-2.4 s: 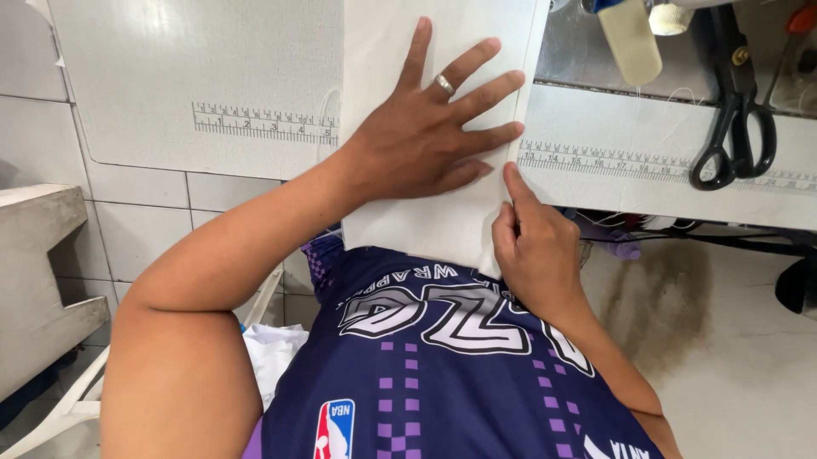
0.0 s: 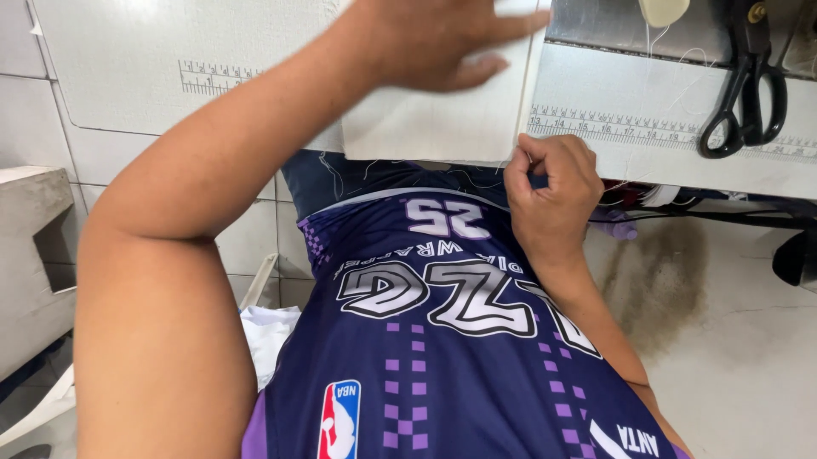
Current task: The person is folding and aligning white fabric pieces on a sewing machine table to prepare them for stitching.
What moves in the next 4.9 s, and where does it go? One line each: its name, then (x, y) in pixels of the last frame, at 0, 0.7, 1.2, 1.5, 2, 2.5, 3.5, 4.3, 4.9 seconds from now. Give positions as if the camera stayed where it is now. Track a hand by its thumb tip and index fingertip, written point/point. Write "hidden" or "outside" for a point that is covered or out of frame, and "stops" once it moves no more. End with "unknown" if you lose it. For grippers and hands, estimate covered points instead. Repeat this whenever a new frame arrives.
white fabric piece: (444, 57) (436, 49) (422, 16) outside outside outside outside stops
right hand: (527, 151)/(518, 152) (535, 169)/(507, 161) (555, 126)/(508, 111) (559, 91)/(514, 77) (559, 21)/outside outside outside (557, 1)/outside (554, 7)/outside

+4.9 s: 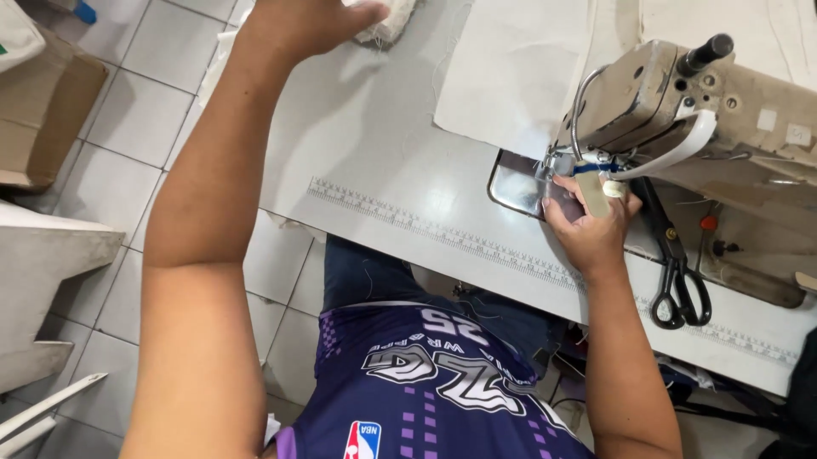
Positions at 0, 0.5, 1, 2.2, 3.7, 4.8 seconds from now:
white fabric piece: (389, 10) (388, 4) outside (424, 219) (391, 217) (401, 217)
right hand: (548, 199)/(557, 178) (548, 202)/(556, 181) (547, 201)/(559, 184) (484, 238)/(487, 215) (469, 223)/(471, 212) (487, 240)/(460, 229)

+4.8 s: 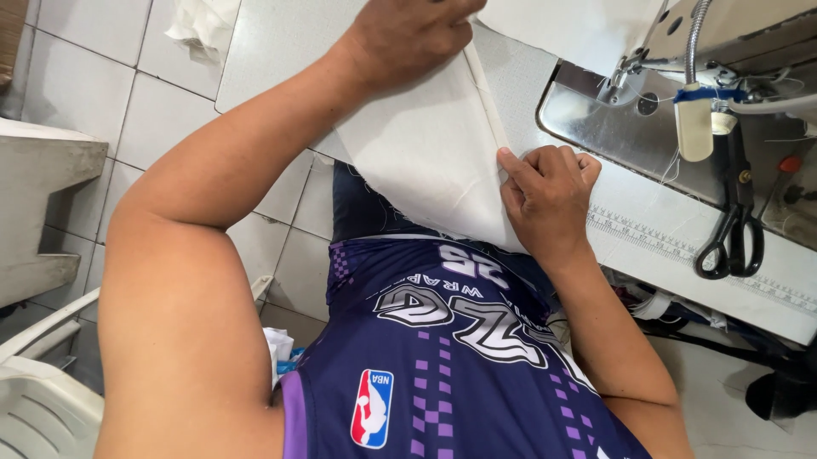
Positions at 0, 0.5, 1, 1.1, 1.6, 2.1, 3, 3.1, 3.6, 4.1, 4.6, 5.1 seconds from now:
white fabric piece: (428, 140) (477, 153) (497, 156) (498, 156) (506, 147) (508, 136) (515, 141) (513, 145) (514, 147) (510, 152) (506, 156) (496, 163)
left hand: (446, 18)/(439, 38) (541, 166)/(568, 105) (561, 181)/(596, 122) (561, 182)/(596, 121) (569, 172)/(602, 108) (572, 161)/(611, 95) (570, 150)/(575, 131) (567, 143)/(590, 120) (569, 98)/(553, 113) (585, 117)/(582, 133) (549, 265)/(515, 262) (532, 280)/(522, 276)
right hand: (527, 172)/(499, 158) (510, 241)/(511, 220) (627, 138)/(609, 104) (628, 137)/(609, 101) (627, 132)/(616, 92) (623, 125)/(622, 86) (518, 267)/(528, 251) (518, 271)/(520, 266) (518, 282)/(521, 288) (518, 285)/(526, 294) (498, 305)/(522, 313) (542, 234)/(556, 217)

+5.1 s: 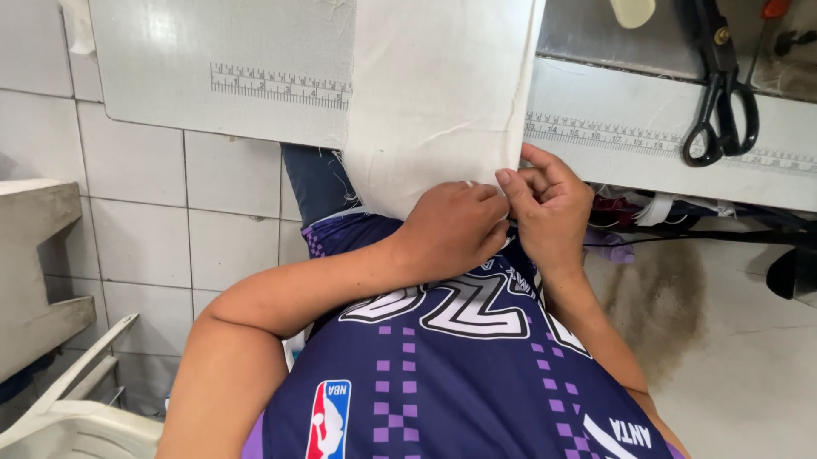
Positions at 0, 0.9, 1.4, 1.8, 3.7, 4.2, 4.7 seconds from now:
white fabric piece: (437, 102) (443, 100) (442, 89) (441, 68) (443, 79) stops
left hand: (503, 222)/(494, 220) (497, 128)/(517, 113) (496, 135)/(517, 112) (498, 95)/(525, 66) unknown
right hand: (506, 169)/(518, 146) (502, 202)/(506, 164) (507, 183)/(510, 143) (519, 144)/(519, 102) (513, 145)/(526, 133) (520, 164)/(523, 146) (510, 177)/(507, 170)

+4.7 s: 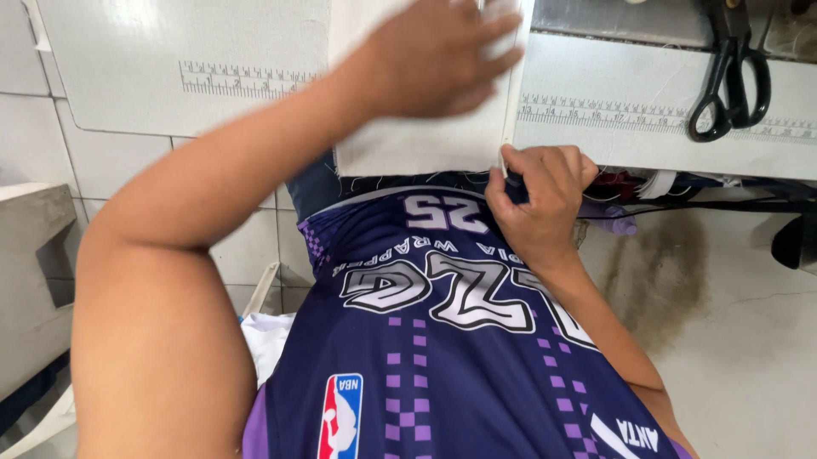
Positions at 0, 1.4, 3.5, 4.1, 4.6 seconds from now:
white fabric piece: (428, 70) (427, 44) hidden outside outside
right hand: (506, 165)/(502, 158) (502, 137)/(500, 147) (492, 15)/outside (510, 11)/outside (510, 10)/outside

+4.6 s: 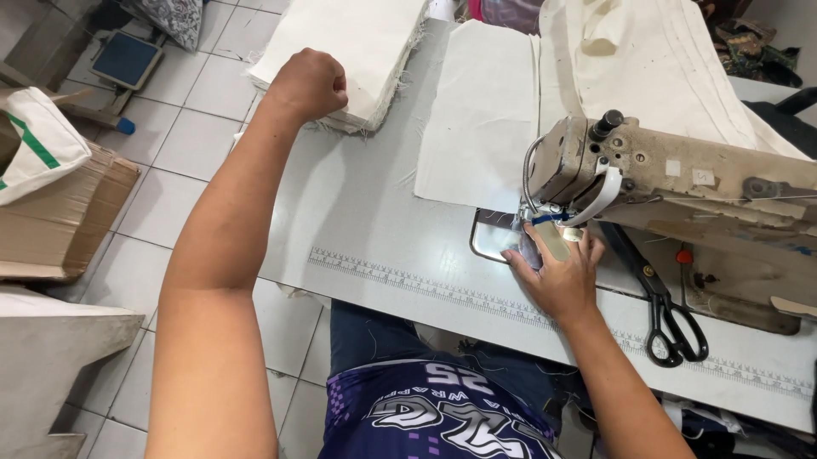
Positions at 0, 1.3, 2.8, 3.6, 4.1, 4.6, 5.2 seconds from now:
white fabric piece: (347, 38) (352, 39) (420, 247) (420, 245) (420, 248) stops
left hand: (332, 95)/(336, 102) (314, 69)/(319, 74) (431, 243)/(415, 194) (245, 345)/(234, 345) (374, 240)/(366, 203) (372, 270)/(363, 262) (396, 247)/(391, 232)
right hand: (507, 254)/(527, 228) (509, 254)/(529, 230) (450, 297)/(455, 285) (450, 298)/(455, 287) (451, 311)/(460, 290) stops

